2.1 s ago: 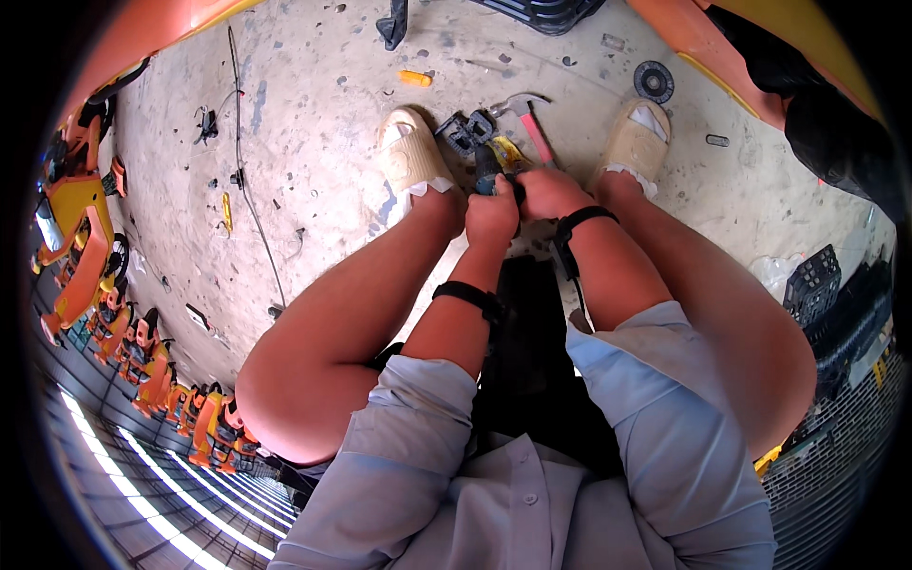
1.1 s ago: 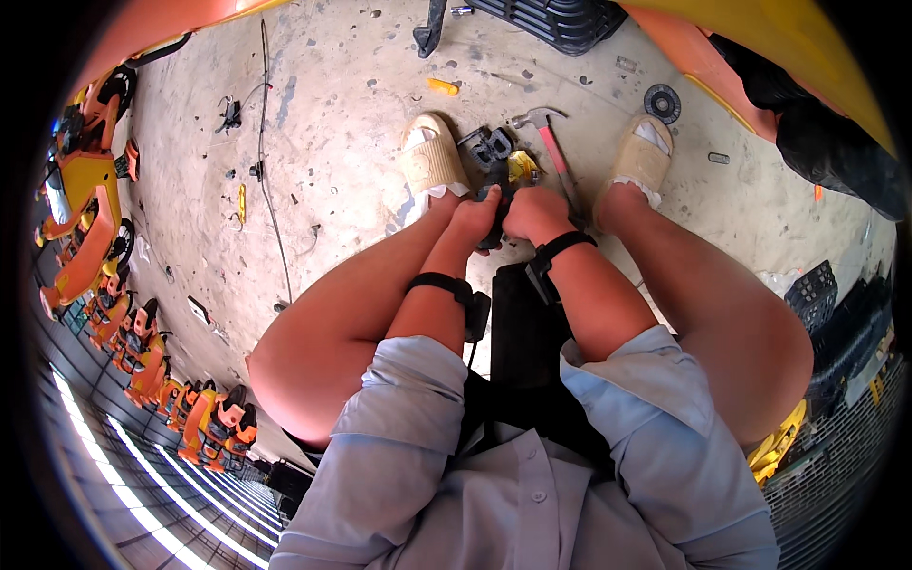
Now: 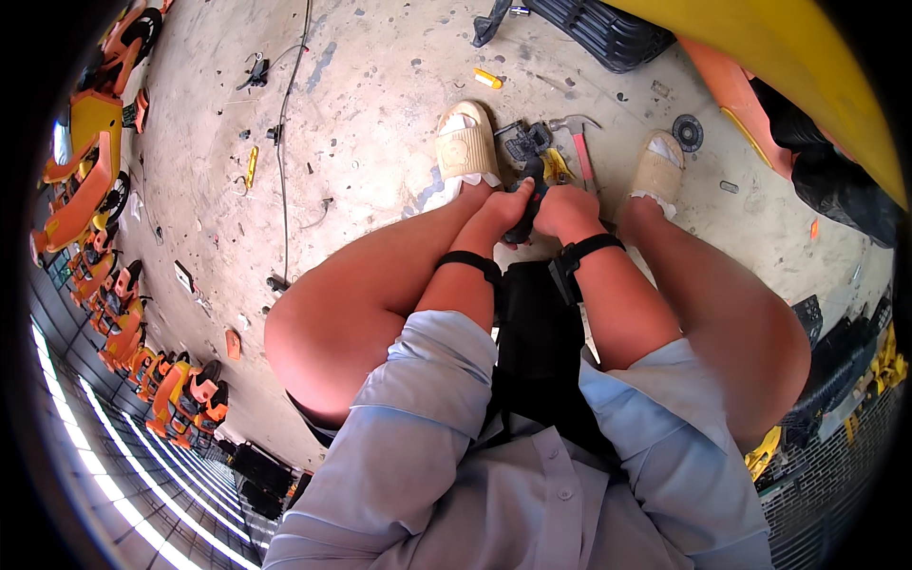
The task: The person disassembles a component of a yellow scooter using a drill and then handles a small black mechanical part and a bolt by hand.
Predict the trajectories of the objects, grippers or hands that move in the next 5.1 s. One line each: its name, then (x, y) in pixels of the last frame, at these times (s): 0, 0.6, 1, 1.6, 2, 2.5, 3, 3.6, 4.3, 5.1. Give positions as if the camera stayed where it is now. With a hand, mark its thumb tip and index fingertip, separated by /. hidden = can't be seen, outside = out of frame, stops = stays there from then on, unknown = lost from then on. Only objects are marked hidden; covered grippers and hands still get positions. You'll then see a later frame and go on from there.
blue and black cordless drill: (530, 191) (526, 198) (510, 162) (507, 154) (508, 186) (517, 199) (519, 195) (495, 146) (485, 146) (475, 131)
left hand: (532, 178)/(532, 218) (535, 182)/(522, 214) (514, 141)/(491, 148) (483, 131)/(472, 139) (500, 180)/(482, 199) (527, 212)/(503, 226) (531, 207)/(511, 219) (478, 119)/(465, 119) (459, 120)/(453, 129) (446, 94)/(441, 104)
right hand: (546, 222)/(553, 212) (542, 229)/(544, 222) (479, 193)/(480, 196) (479, 183)/(484, 185) (504, 224)/(511, 217) (534, 224)/(537, 222) (532, 231)/(534, 224) (467, 169)/(473, 173) (480, 165)/(478, 171) (458, 134)/(455, 141)

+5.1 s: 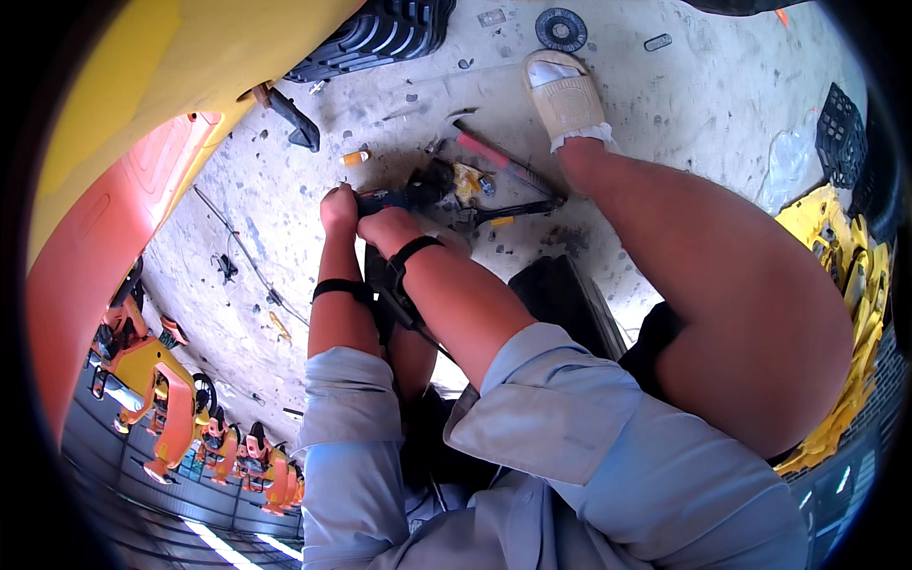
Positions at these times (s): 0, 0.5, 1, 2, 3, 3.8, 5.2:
left hand: (346, 189)/(353, 196) (347, 193)/(352, 196) (346, 180)/(354, 189) (352, 170)/(354, 176) (351, 159)/(355, 174) (353, 154)/(355, 166) (379, 246)/(368, 239)
right hand: (366, 229)/(374, 231) (369, 227)/(377, 229) (362, 221)/(369, 223) (357, 207)/(364, 210) (353, 204)/(362, 207) (355, 197)/(362, 199) (354, 201)/(358, 208)

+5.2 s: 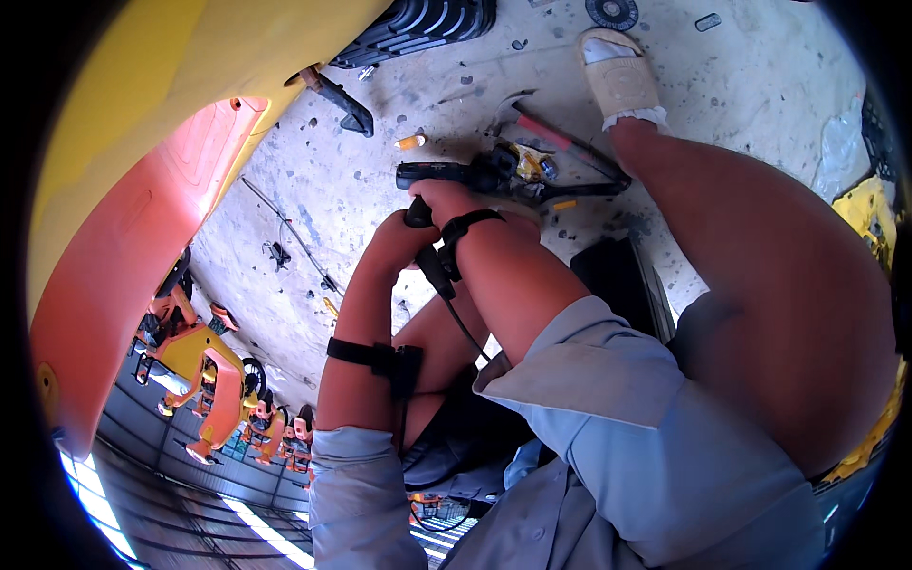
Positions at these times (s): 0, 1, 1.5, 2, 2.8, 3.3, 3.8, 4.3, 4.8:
left hand: (439, 230)/(427, 223) (425, 218)/(417, 216) (420, 216)/(413, 213) (409, 214)/(408, 208) (406, 202)/(401, 198) (402, 204)/(406, 197) (403, 194)/(404, 194) (400, 195)/(403, 193) (386, 199)/(394, 195)
right hand: (411, 185)/(416, 192) (413, 177)/(411, 192) (413, 175)/(408, 190) (409, 167)/(402, 184) (414, 155)/(403, 173) (407, 162)/(405, 178) (412, 158)/(401, 176) (415, 157)/(404, 173) (408, 165)/(405, 172)

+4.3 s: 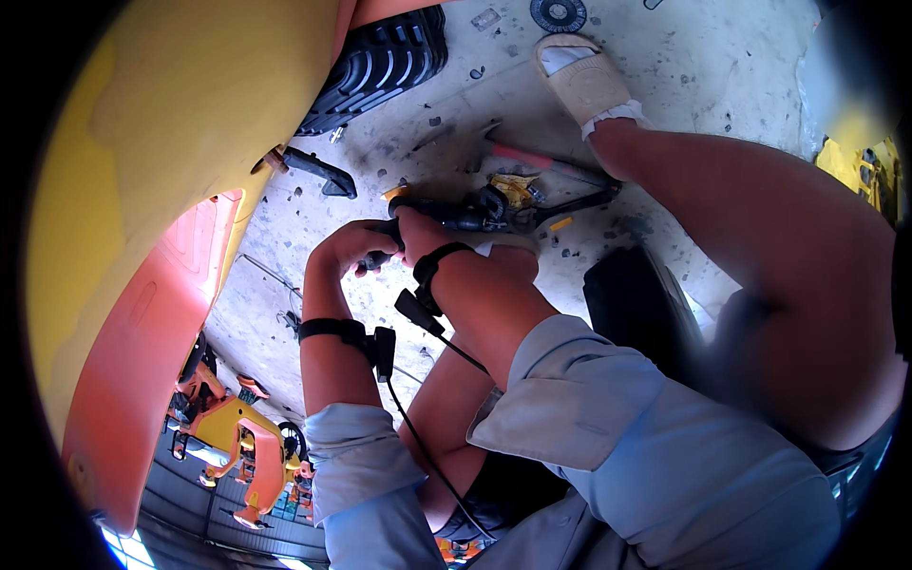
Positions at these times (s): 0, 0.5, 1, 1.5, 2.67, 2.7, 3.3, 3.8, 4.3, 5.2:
blue and black cordless drill: (437, 212) (432, 215) (431, 215) (432, 215) (447, 227) (451, 229) (533, 257) (545, 255) (546, 237) (526, 210)
left hand: (394, 250)/(398, 247) (382, 256)/(390, 250) (374, 251)/(380, 248) (372, 248)/(377, 246) (519, 277)/(454, 264) (531, 282)/(460, 265) (587, 319)/(581, 304) (568, 288)/(567, 309) (539, 232)/(531, 232) (522, 215)/(541, 219)
right hand: (403, 207)/(396, 225) (398, 217)/(398, 223) (397, 214)/(392, 222) (395, 210)/(390, 218) (451, 250)/(455, 258) (459, 256)/(465, 265) (548, 265)/(543, 240) (564, 234)/(549, 223) (580, 245)/(543, 220) (558, 204)/(526, 189)

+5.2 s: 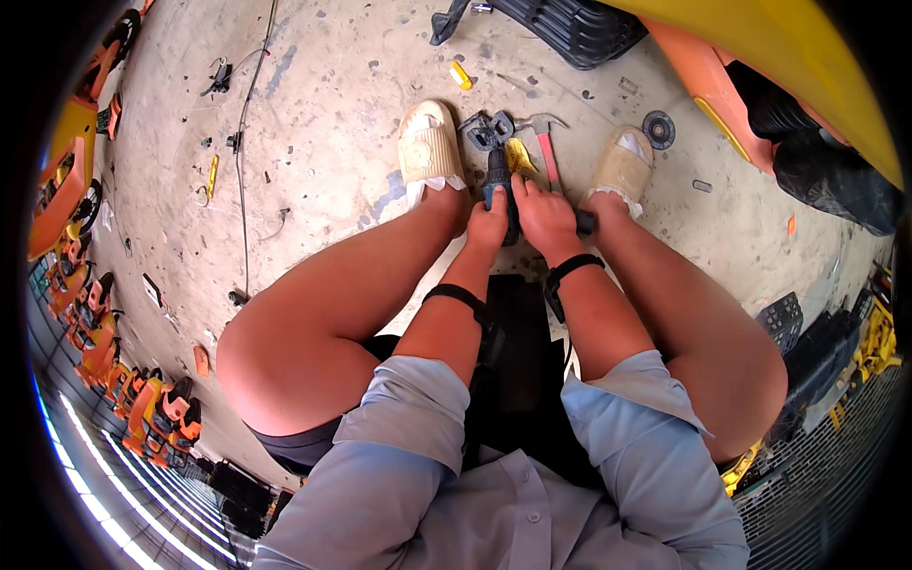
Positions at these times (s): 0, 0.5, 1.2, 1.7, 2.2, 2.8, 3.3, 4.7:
blue and black cordless drill: (500, 190) (516, 182) (532, 158) (517, 144) (512, 159) (510, 123) (540, 138) (540, 131)
left hand: (499, 189)/(494, 207) (516, 181)/(524, 205) (534, 154)/(537, 182) (540, 142)/(516, 166) (526, 169)/(509, 178) (543, 127)/(490, 127) (566, 162)/(538, 137) (507, 160)/(504, 174)
right hand: (526, 208)/(520, 178) (547, 192)/(532, 168) (557, 154)/(539, 137) (529, 158)/(520, 147) (539, 166)/(524, 137) (515, 154)/(512, 142) (538, 153)/(524, 149) (515, 150)/(510, 149)

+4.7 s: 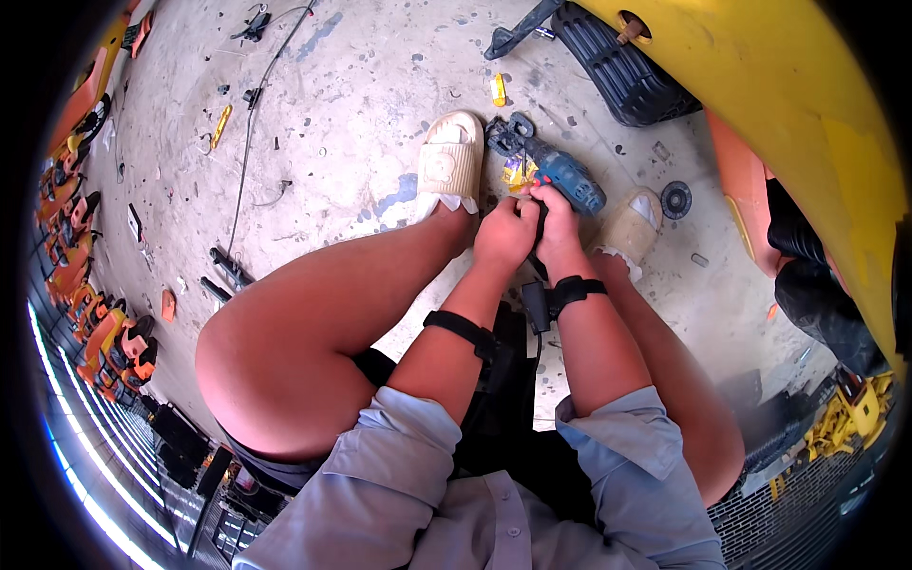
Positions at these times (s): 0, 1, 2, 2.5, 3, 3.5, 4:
blue and black cordless drill: (567, 177) (562, 171) (553, 188) (560, 176) (547, 156) (563, 181) (550, 188)
left hand: (528, 198)/(519, 208) (523, 200)/(519, 211) (519, 201)/(503, 213) (531, 191)/(514, 205) (510, 165)/(496, 179) (527, 198)/(518, 212) (512, 184)/(498, 201)
right hand: (537, 188)/(532, 186) (527, 189)/(528, 190) (528, 193)/(518, 188) (537, 183)/(532, 181) (518, 161)/(511, 160) (535, 191)/(530, 189) (521, 180)/(516, 177)

